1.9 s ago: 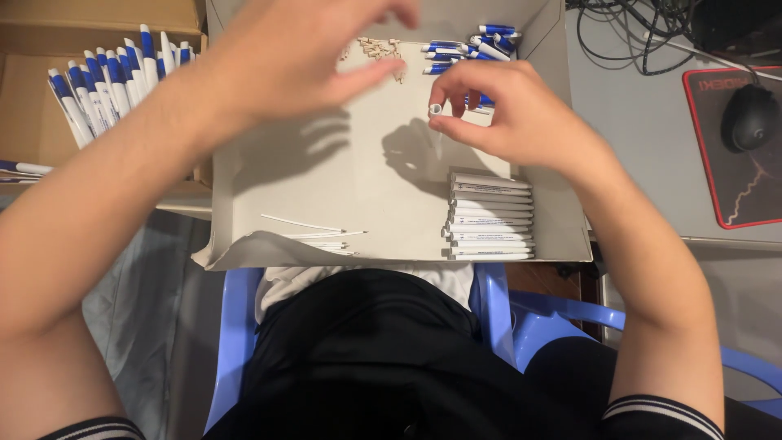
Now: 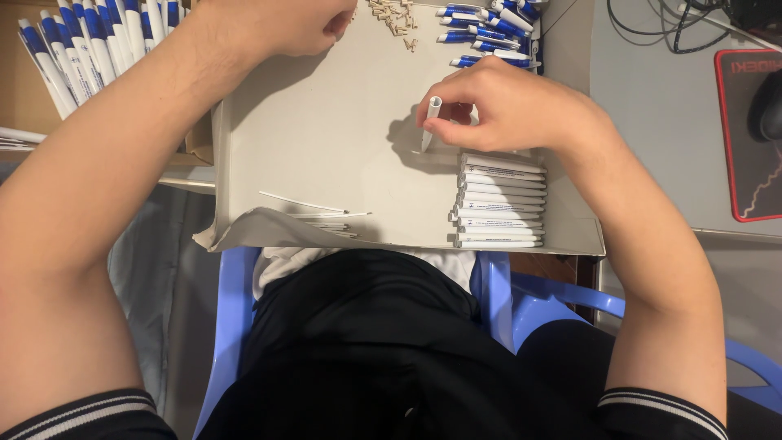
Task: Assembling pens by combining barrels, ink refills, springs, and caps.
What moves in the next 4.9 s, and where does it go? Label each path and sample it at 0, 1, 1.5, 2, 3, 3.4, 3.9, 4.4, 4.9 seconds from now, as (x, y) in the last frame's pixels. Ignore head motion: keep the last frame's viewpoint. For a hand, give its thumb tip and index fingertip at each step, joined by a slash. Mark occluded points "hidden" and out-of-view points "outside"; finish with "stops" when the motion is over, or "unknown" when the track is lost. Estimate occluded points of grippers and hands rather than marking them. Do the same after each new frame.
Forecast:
white pen barrel: (430, 123) (431, 126) (429, 126) (429, 126) (428, 126) (428, 124) (410, 104) (385, 106) (385, 106)
left hand: (320, 24)/(325, 29) (435, 91)/(434, 98) (436, 98)/(438, 107) (432, 93)/(436, 102) (430, 99)/(432, 105) (427, 109)/(426, 101) (410, 86)/(414, 68) (389, 84)/(380, 78) (391, 86)/(394, 78)
right hand: (432, 126)/(423, 131) (433, 132)/(426, 135) (429, 132)/(426, 138) (430, 130)/(433, 137) (427, 129)/(441, 135) (429, 135)/(449, 133) (480, 65)/(466, 69) (491, 77)/(480, 77) (481, 90)/(481, 82)

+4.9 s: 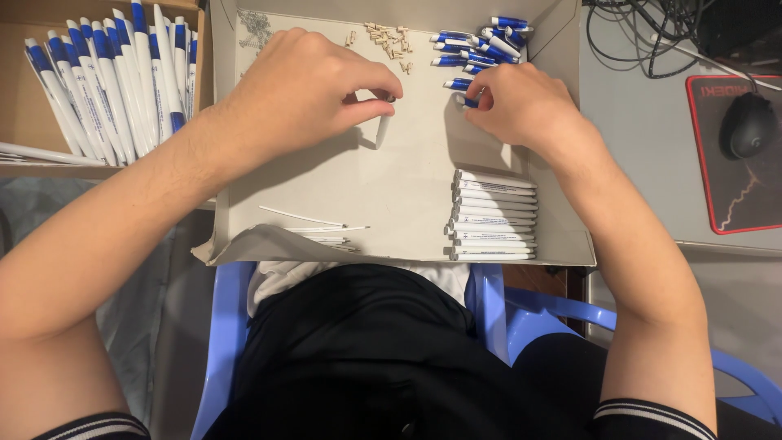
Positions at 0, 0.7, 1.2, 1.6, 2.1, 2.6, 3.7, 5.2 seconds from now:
white pen barrel: (384, 125) (383, 122) (377, 101) (381, 105) (382, 104) (384, 94) stops
blue and white pen cap: (469, 101) (449, 100) (429, 79) (430, 82) (425, 86) (424, 80) (412, 98) (418, 95)
left hand: (389, 105)/(392, 98) (389, 126)/(385, 114) (388, 106)/(392, 91) (383, 111)/(395, 101) (385, 112)/(396, 102) (385, 99)/(401, 86) (389, 107)/(397, 100) (397, 100)/(390, 95)
right hand: (473, 110)/(472, 102) (452, 109)/(454, 107) (444, 89)/(446, 73) (445, 86)/(445, 72) (445, 92)/(441, 76) (437, 89)/(441, 74) (427, 97)/(435, 110) (430, 109)/(427, 91)

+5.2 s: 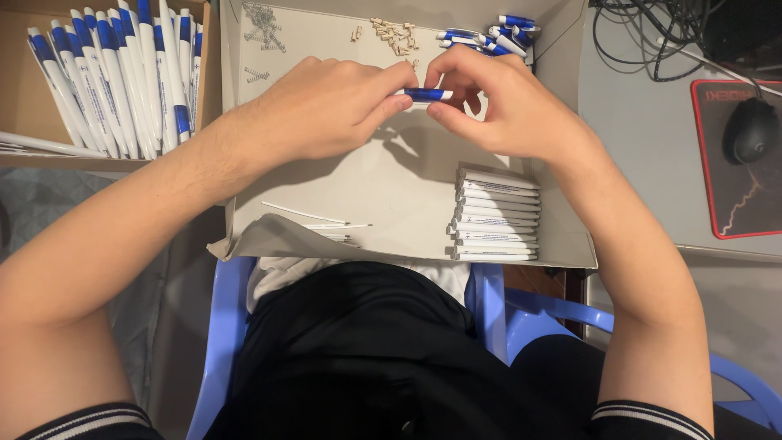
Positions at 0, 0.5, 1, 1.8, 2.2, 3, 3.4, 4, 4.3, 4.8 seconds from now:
left hand: (404, 99)/(397, 94) (410, 103)/(402, 97) (396, 90)/(384, 110) (404, 118)/(396, 102) (405, 104)/(387, 107) (405, 115)/(404, 100) (406, 113)/(394, 108) (395, 101)/(399, 106) (394, 116)/(401, 105) (399, 115)/(394, 111)
right hand: (437, 109)/(435, 90) (433, 98)/(434, 107) (435, 107)/(432, 90) (439, 93)/(448, 122) (433, 114)/(430, 87) (435, 99)/(438, 118) (438, 93)/(450, 127) (434, 114)/(434, 99) (432, 106)/(433, 107) (438, 90)/(454, 129)

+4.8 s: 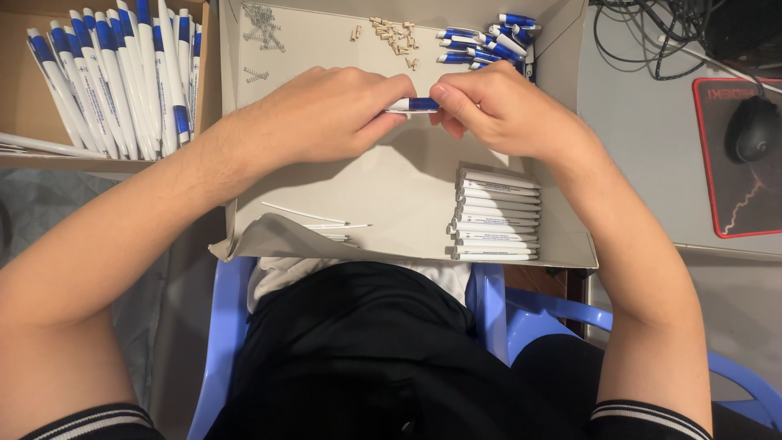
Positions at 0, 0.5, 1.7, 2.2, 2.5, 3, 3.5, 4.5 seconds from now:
blue and white pen cap: (423, 105) (418, 103) (427, 132) (441, 133) stops
left hand: (399, 115)/(394, 110) (401, 109)/(399, 111) (392, 126)/(390, 140) (398, 143)/(410, 127) (400, 144)/(406, 133) (405, 140)/(405, 148) (407, 135)/(396, 155) (403, 145)/(409, 136)
right hand: (438, 90)/(454, 129) (432, 103)/(434, 105) (462, 153)/(457, 135) (467, 135)/(460, 146) (472, 130)/(466, 155) (467, 138)/(458, 139) (466, 136)/(459, 145) (466, 144)/(461, 137)

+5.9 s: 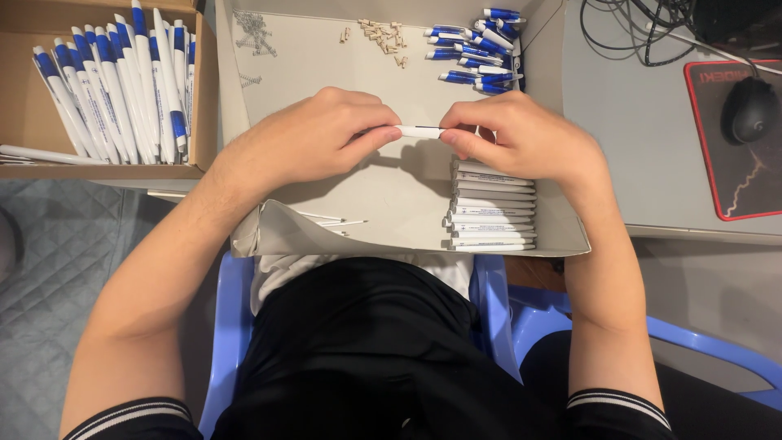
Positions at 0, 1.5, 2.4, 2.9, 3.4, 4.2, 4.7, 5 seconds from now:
white pen barrel: (397, 131) (75, 82) (109, 87) stops
blue and white pen cap: (425, 131) (56, 20) (71, 29) (82, 35) stops
thin white ink refill: (309, 215) (309, 215) (309, 215) (328, 217) (331, 208) (322, 191) (362, 154) (415, 154)
left hand: (394, 123)/(374, 147) (75, 60)/(48, 52) (104, 25)/(74, 40) (317, 225)/(299, 217) (307, 218)/(298, 217) (306, 174)/(290, 191) (363, 149)/(350, 158) (417, 154)/(412, 158)
right hand: (452, 133)/(445, 146) (466, 135)/(461, 137) (468, 138)/(461, 137) (468, 145)/(460, 142) (468, 145)/(457, 147) (467, 148)/(454, 156) (458, 152)/(454, 161) (432, 161)/(444, 172)

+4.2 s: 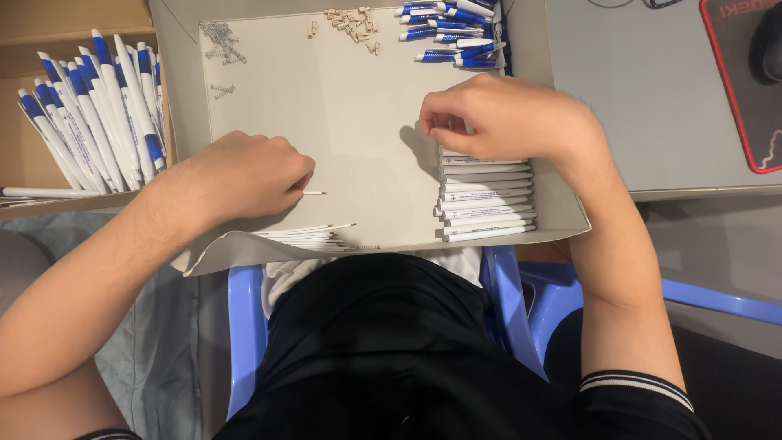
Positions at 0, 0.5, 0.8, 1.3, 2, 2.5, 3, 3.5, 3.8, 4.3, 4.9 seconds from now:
thin white ink refill: (305, 193) (334, 152) (384, 146) (392, 129) (396, 138) stops
left hand: (286, 178)/(273, 197) (332, 147)/(322, 158) (382, 146)/(378, 151) (408, 250)/(413, 237) outside (410, 263)/(382, 264) (202, 62)/(215, 72) (200, 81)/(218, 82) (190, 83)/(211, 91) (196, 80)/(211, 96) (225, 71)/(234, 74)
right hand: (446, 130)/(435, 140) (434, 136)/(433, 146) (401, 152)/(420, 160) (404, 117)/(392, 134) (399, 132)/(397, 145) (405, 136)/(397, 146) (402, 139)/(395, 147) (403, 142)/(394, 149) stops

